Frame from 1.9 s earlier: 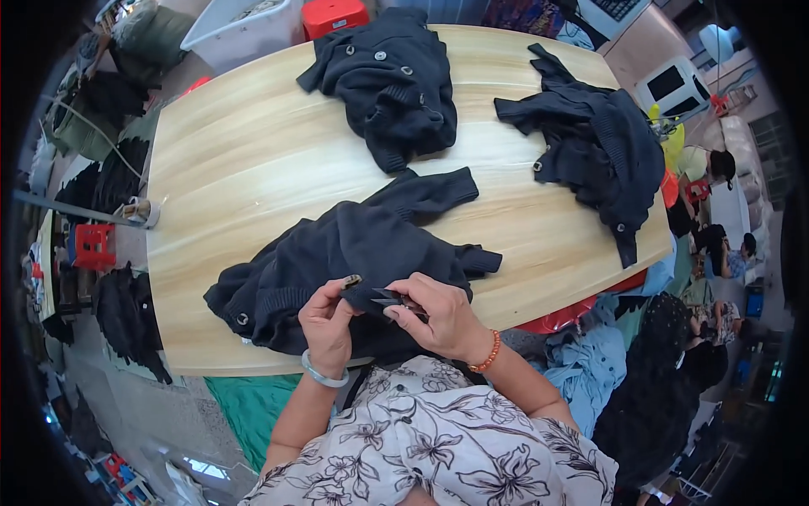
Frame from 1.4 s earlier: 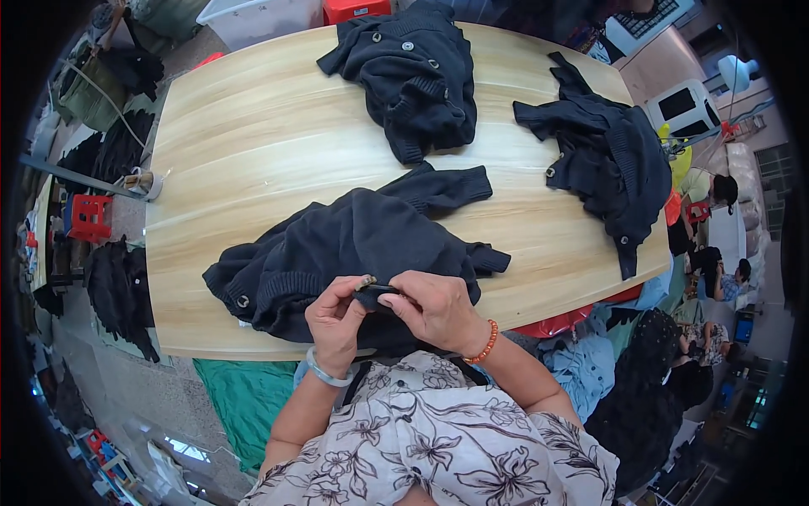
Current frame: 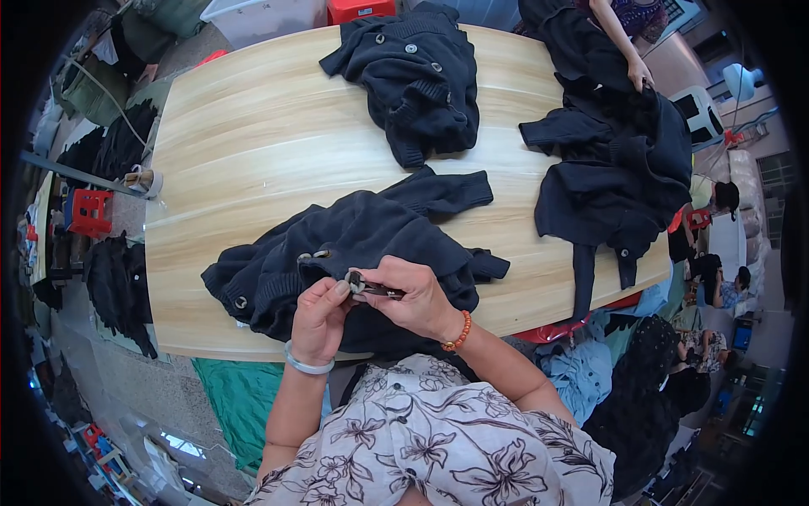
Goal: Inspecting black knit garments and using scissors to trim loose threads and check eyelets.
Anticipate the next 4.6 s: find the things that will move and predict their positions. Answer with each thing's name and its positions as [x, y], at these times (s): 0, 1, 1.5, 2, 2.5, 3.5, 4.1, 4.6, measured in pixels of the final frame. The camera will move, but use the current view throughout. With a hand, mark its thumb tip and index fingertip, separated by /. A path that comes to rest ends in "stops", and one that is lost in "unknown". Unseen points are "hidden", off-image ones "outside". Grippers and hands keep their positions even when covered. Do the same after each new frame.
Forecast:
small dark thread snips: [380, 290] [393, 297] [391, 302] [403, 292] [413, 299] [397, 302] [387, 300] [394, 304]
left hand: [337, 286]/[343, 290] [353, 294]/[360, 296] [355, 298]/[361, 301] [353, 300]/[361, 303] [354, 308]/[360, 313] [362, 298]/[370, 302] [352, 296]/[365, 301] [360, 309]/[366, 308]
right hand: [368, 294]/[355, 273] [397, 306]/[392, 274] [395, 311]/[390, 281] [404, 297]/[398, 277] [389, 317]/[391, 283] [380, 303]/[369, 273] [382, 302]/[362, 279] [385, 307]/[370, 292]

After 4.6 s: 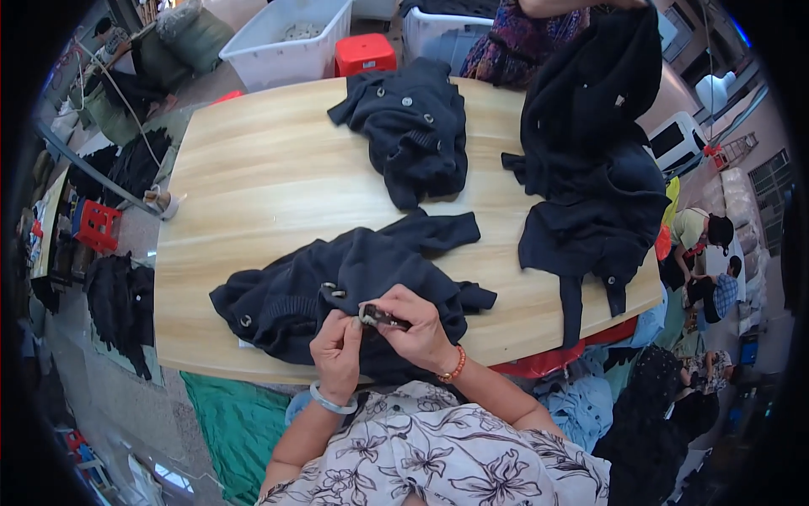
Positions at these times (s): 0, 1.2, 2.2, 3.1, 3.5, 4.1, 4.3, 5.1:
small dark thread snips: [387, 319] [378, 346] [384, 327] stops
right hand: [379, 322]/[366, 307] [382, 335]/[375, 324] [392, 338]/[392, 316] [389, 341]/[391, 321] stops

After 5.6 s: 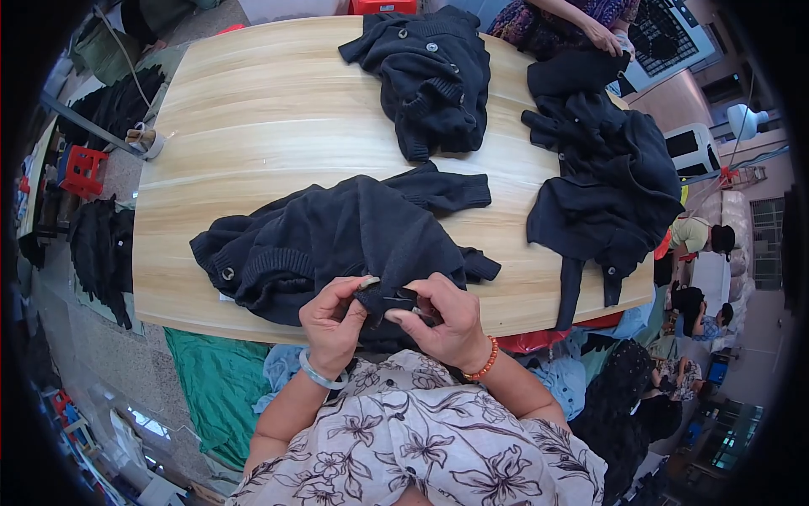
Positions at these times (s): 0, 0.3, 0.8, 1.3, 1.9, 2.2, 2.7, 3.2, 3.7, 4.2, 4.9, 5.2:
small dark thread snips: [407, 304] [393, 315] [417, 283] [382, 246] [390, 287] [380, 288] [384, 288] [403, 277] [398, 281] [399, 275] [381, 277] [386, 275]
left hand: [368, 299]/[369, 281] [368, 297]/[370, 279] [327, 271]/[326, 254] [322, 275]/[319, 262] [326, 265]/[333, 266] [341, 270]/[348, 269] [341, 272]/[348, 278] [360, 295]/[342, 267] [367, 290]/[360, 261] [344, 278]/[349, 259] [355, 282]/[359, 262] [358, 281]/[362, 261]
right hand: [396, 308]/[405, 286] [392, 310]/[381, 293] [398, 283]/[392, 268] [362, 255]/[364, 251] [366, 290]/[367, 256] [368, 289]/[362, 261] [380, 287]/[368, 270] [386, 277]/[384, 274] [386, 283]/[388, 276] [401, 285]/[401, 258] [391, 290]/[392, 266] [395, 285]/[396, 265]

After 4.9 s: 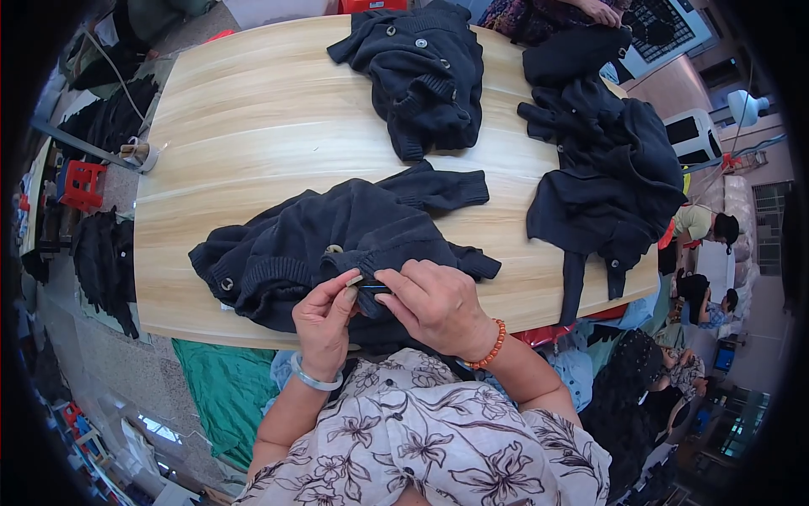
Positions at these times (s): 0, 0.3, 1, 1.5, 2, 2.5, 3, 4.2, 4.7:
small dark thread snips: [374, 286] [379, 284] [385, 282] [388, 280] [372, 280] [392, 268] [380, 293] [377, 287] [455, 215]
left hand: [349, 291]/[352, 270] [352, 289]/[356, 269] [360, 295]/[353, 268] [338, 285]/[331, 278] [342, 284]/[336, 280] [341, 280]/[342, 277] [338, 273]/[341, 255] [340, 271]/[349, 259] [324, 265]/[338, 250]
right hand: [385, 298]/[384, 274] [389, 293]/[388, 274] [381, 291]/[380, 268] [381, 289]/[382, 267] [375, 292]/[379, 266] [375, 280]/[382, 255] [383, 285]/[368, 268] [378, 287]/[365, 271] [436, 218]/[418, 229]

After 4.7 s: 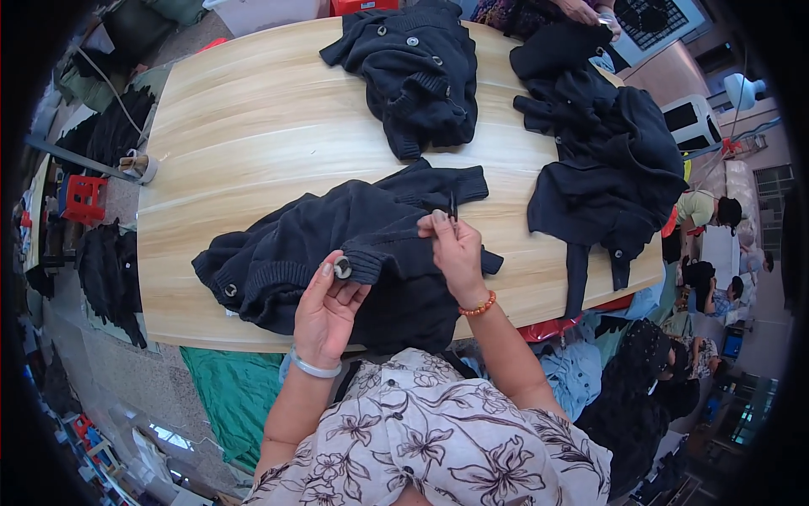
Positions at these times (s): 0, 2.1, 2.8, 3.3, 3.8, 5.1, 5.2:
small dark thread snips: [453, 213] [390, 269] [404, 267] [402, 262] [381, 274] [362, 269] [358, 273]
left hand: [324, 267]/[338, 252] [345, 284]/[349, 280] [368, 285]/[365, 264] [367, 288]/[357, 255] [362, 283]/[360, 267] [319, 264]/[323, 260] [316, 264]/[323, 261]
right hand: [433, 216]/[417, 228] [382, 272]/[379, 255] [384, 267]/[384, 262] [389, 264]/[386, 263] [381, 277]/[376, 269] [363, 281]/[371, 266] [362, 283]/[370, 269]

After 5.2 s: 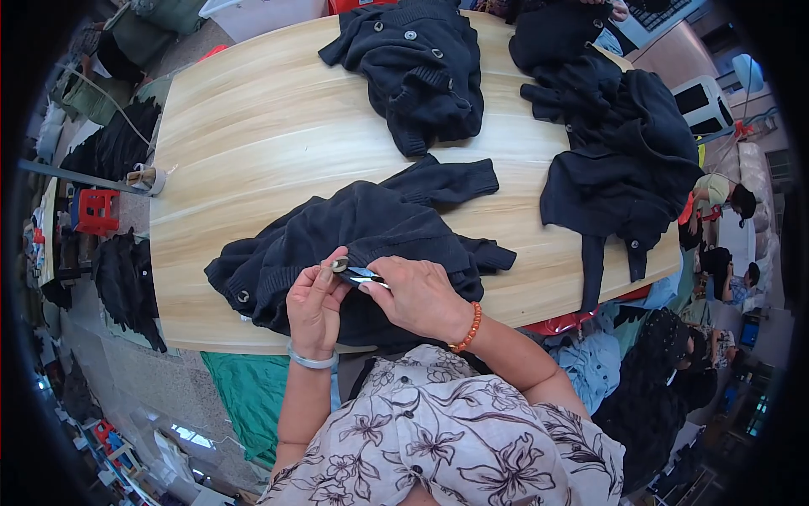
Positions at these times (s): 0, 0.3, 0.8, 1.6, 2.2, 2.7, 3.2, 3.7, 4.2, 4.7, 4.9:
black knit buttoned cardigan: [386, 234] [387, 233] [388, 232] [389, 232] [391, 231] [392, 231] [382, 235] [373, 249] [377, 245] [419, 255] [496, 233]
small dark thread snips: [365, 277] [362, 279] [355, 273] [356, 270] [350, 268] [358, 270] [435, 261] [566, 207] [381, 291] hidden hidden
left hand: [324, 269]/[330, 265] [323, 270]/[327, 268] [328, 271]/[331, 268] [325, 269]/[326, 268] [329, 267]/[328, 265] [334, 273]/[333, 272] [381, 293]/[389, 299] [313, 292]/[297, 259] [302, 283]/[301, 266] [399, 308]/[395, 281] [528, 323]/[546, 289]
right hand: [370, 287]/[378, 272] [366, 291]/[372, 273] [361, 286]/[368, 270] [363, 282]/[369, 268] [358, 282]/[365, 265] [364, 279]/[371, 264] [408, 286]/[418, 250] [533, 208]/[535, 203] [361, 308]/[360, 250] [488, 246]/[493, 229] [596, 188]/[602, 164]

